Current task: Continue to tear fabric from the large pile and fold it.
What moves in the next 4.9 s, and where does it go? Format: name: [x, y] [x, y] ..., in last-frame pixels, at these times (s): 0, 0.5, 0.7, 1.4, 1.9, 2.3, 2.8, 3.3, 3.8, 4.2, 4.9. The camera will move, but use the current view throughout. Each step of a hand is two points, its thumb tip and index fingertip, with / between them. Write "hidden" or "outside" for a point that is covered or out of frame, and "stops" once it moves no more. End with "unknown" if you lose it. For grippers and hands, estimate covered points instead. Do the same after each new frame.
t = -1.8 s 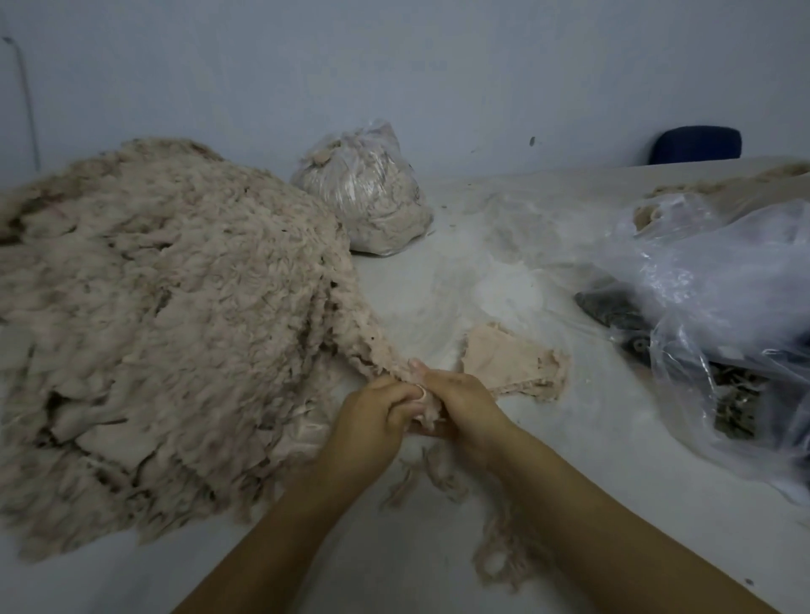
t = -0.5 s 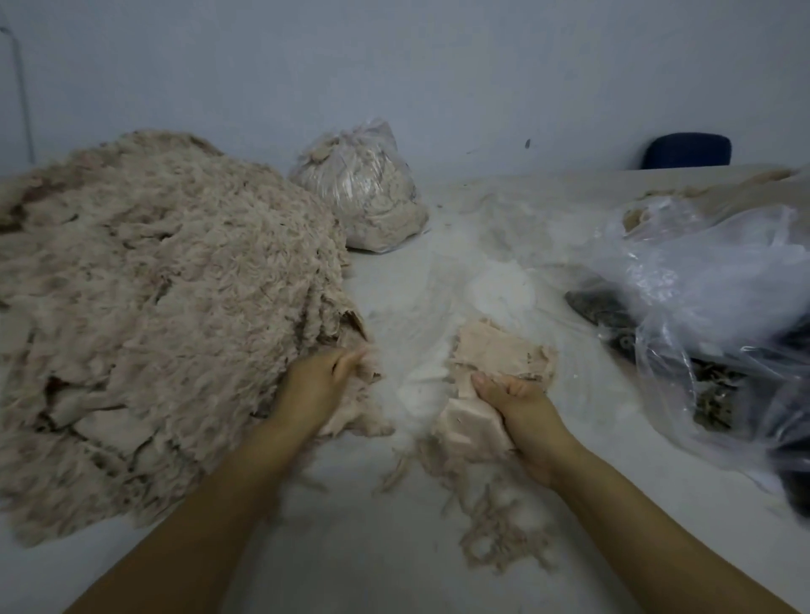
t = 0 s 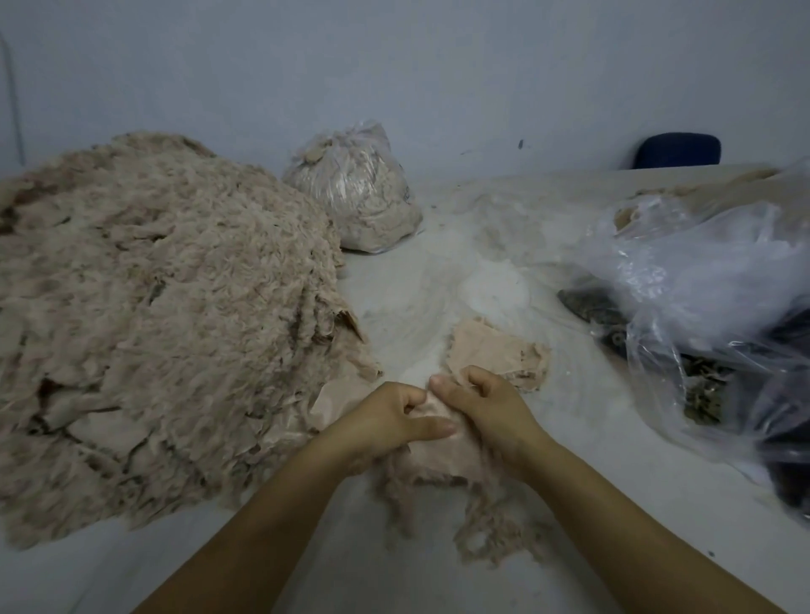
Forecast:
beige furry fabric piece: [440, 449] [426, 456] [418, 460] [439, 471] [423, 444] [424, 430] [381, 426] [388, 410] [388, 387] [454, 372] [486, 349]
beige furry fabric piece: [339, 399] [339, 399] [339, 399] [339, 399] [339, 399] [339, 399] [339, 399] [339, 399] [339, 399] [339, 399] [358, 398]
left hand: [460, 427]/[432, 433] [443, 423]/[435, 441] [432, 424]/[421, 446] [460, 409]/[462, 411] [423, 392]/[431, 403] [438, 392]/[442, 408] [388, 366]/[394, 398] [363, 348]/[376, 370] [362, 332]/[372, 355] [424, 347]/[425, 359] [434, 342]/[424, 331]
right hand: [427, 376]/[455, 402] [448, 373]/[468, 404] [473, 366]/[463, 394] [445, 403]/[459, 430] [443, 412]/[465, 444] [456, 383]/[473, 416] [462, 392]/[474, 423] [435, 473]/[448, 479] [433, 474]/[433, 475] [486, 366]/[482, 384] [531, 329]/[538, 333]

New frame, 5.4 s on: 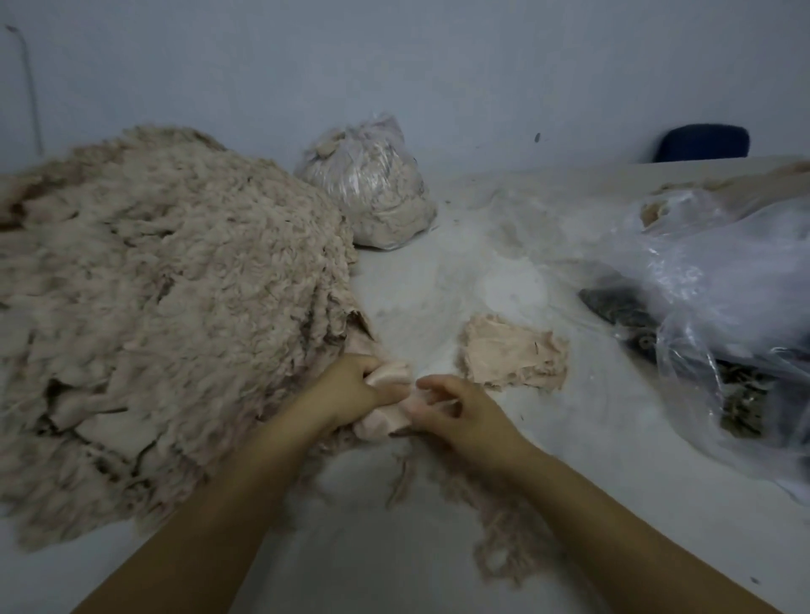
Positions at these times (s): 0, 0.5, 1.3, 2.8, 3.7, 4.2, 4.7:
beige furry fabric piece: [386, 403] [425, 392] [449, 376] [420, 388] [455, 403] [458, 415] [425, 391]
left hand: [411, 390]/[394, 396] [421, 405]/[419, 393] [420, 452]/[408, 432] [410, 344]/[417, 349] [434, 337]/[450, 373] [393, 316]/[410, 356] [415, 325]/[430, 346]
right hand: [404, 405]/[410, 393] [455, 358]/[443, 367] [467, 355]/[458, 356] [481, 374]/[493, 407] [474, 346]/[467, 372] [467, 348]/[485, 389] [517, 356]/[497, 389]

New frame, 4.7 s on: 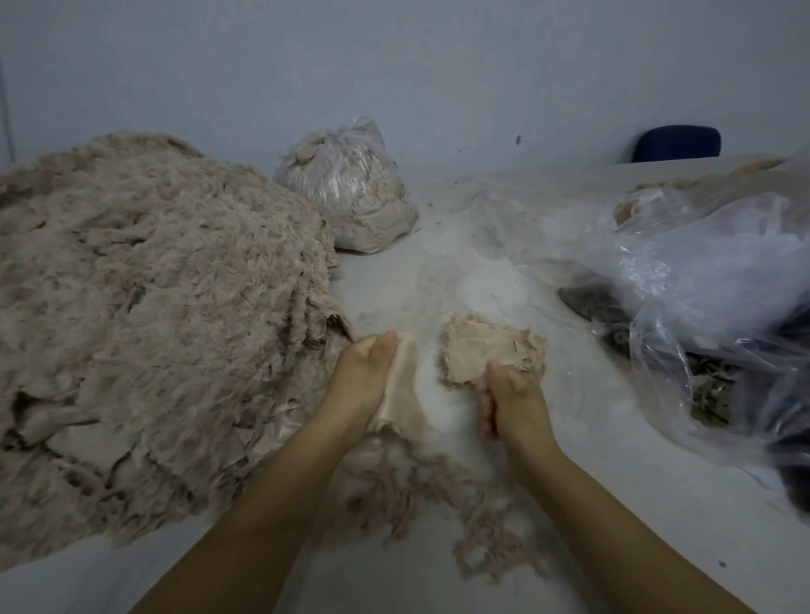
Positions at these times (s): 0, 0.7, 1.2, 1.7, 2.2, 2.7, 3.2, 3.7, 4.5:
beige furry fabric piece: [400, 392] [482, 329] [476, 343] [489, 343] stops
beige furry fabric piece: [361, 494] [361, 494] [361, 494] [361, 470] [364, 426] [410, 420] [417, 420] [446, 399] [449, 390]
left hand: [392, 327]/[408, 348] [450, 291]/[445, 320] [404, 419]/[403, 396] [389, 437]/[378, 434] [369, 359]/[372, 380] [393, 349]/[421, 377] [411, 362]/[424, 380] [353, 356]/[361, 393] [436, 380]/[447, 398]
right hand: [494, 355]/[475, 388] [504, 294]/[509, 320] [497, 340]/[498, 342] [418, 443]/[413, 437] [430, 404]/[455, 431] [429, 369]/[431, 393] [426, 378]/[414, 414] [484, 369]/[486, 406] [453, 387]/[466, 363]

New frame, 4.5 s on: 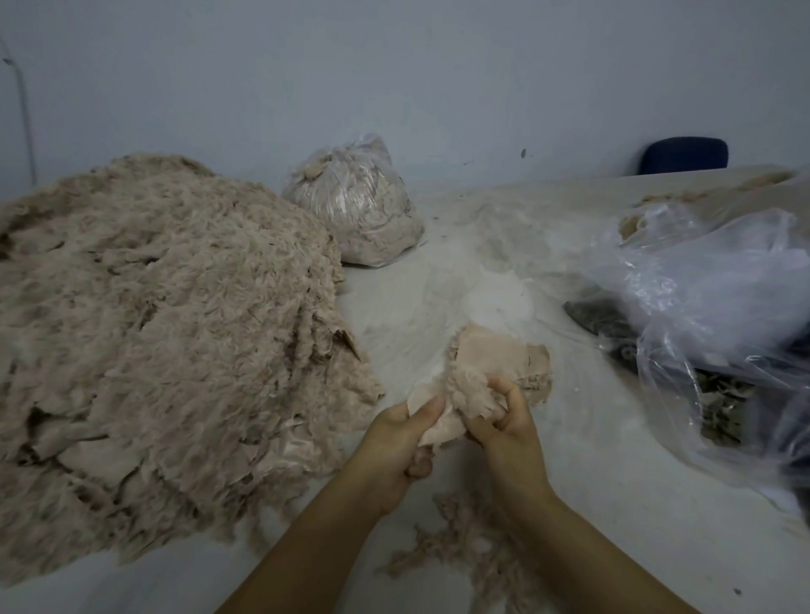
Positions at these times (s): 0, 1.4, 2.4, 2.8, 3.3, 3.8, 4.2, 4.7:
beige furry fabric piece: [453, 408] [494, 361] stops
beige furry fabric piece: hidden [401, 415] [423, 454] [418, 441] [431, 430] [438, 453] [466, 444] [445, 463]
left hand: [441, 396]/[452, 415] [424, 429]/[412, 448] [399, 394]/[398, 422] [394, 382]/[428, 418] [429, 392]/[451, 411] [428, 409]/[433, 434] [407, 411]/[400, 459] [443, 408]/[458, 427]
right hand: [458, 403]/[471, 380] [395, 388]/[385, 406] [406, 428]/[419, 453] [427, 404]/[425, 435] [427, 397]/[429, 407] [459, 392]/[444, 410] [496, 382]/[479, 394] [451, 394]/[442, 406]

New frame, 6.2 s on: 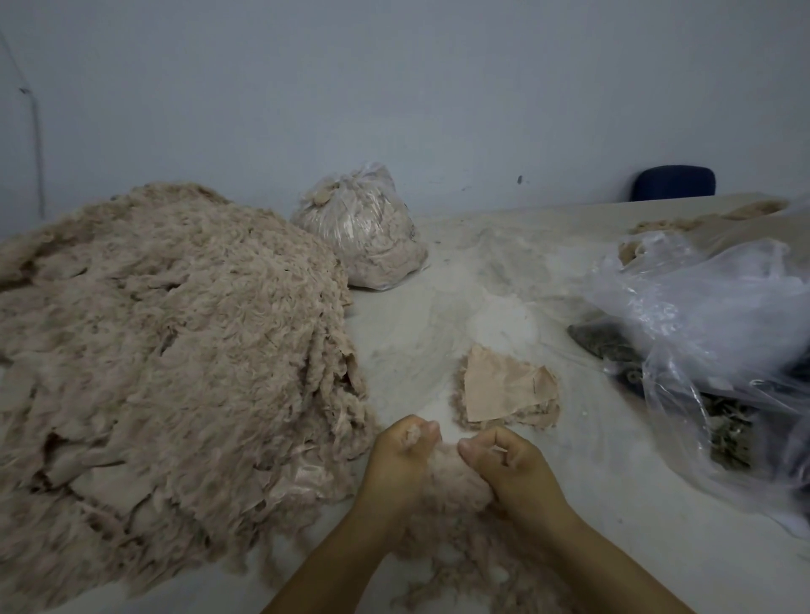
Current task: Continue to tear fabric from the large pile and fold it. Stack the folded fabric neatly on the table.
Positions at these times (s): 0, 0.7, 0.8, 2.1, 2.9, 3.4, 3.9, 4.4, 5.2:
beige furry fabric piece: [453, 479] [468, 467] [474, 474] [471, 392] [498, 381] [504, 376] stops
beige furry fabric piece: hidden hidden hidden hidden hidden [427, 449] [426, 455] [452, 468] [453, 454]
left hand: [436, 416]/[442, 442] [483, 434]/[482, 437] [494, 448]/[479, 460] [440, 349]/[426, 355] [368, 427]/[349, 388] [436, 441]/[427, 423] [424, 418]/[421, 411] [395, 415]/[397, 440] [441, 416]/[462, 430]
right hand: [457, 441]/[468, 462] [470, 412]/[424, 461] [469, 414]/[427, 447] [508, 364]/[512, 395] [504, 392]/[510, 379] [429, 418]/[420, 443] [469, 398]/[449, 437] [486, 395]/[475, 414] [443, 420]/[426, 440]

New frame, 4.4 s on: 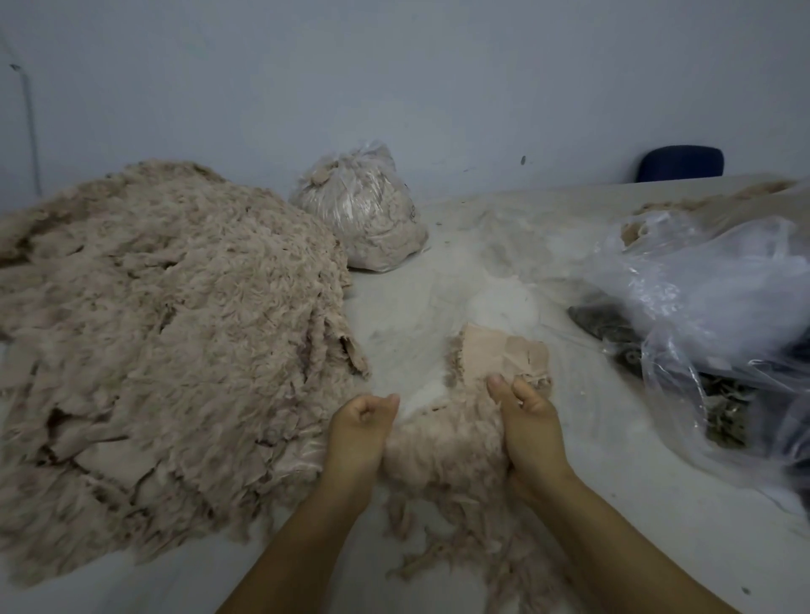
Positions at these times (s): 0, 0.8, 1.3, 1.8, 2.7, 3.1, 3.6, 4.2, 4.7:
beige furry fabric piece: [449, 446] [451, 432] [458, 431] [443, 438] [418, 439] [428, 430] [437, 423] [419, 392] [480, 342]
small beige fabric piece: hidden [434, 506] [415, 508] stops
left hand: [394, 394]/[395, 418] [440, 394]/[460, 408] [438, 374]/[453, 402] [443, 383]/[462, 404] [429, 408]/[439, 416] [428, 397]/[443, 408] [424, 372]/[451, 393] [406, 361]/[425, 359] [444, 315]/[451, 334]
right hand: [484, 374]/[473, 393] [441, 399]/[424, 419] [452, 397]/[438, 392] [449, 382]/[442, 398] [492, 372]/[499, 399] [473, 383]/[495, 422] [448, 390]/[445, 399] [497, 384]/[479, 428] [518, 336]/[528, 356]

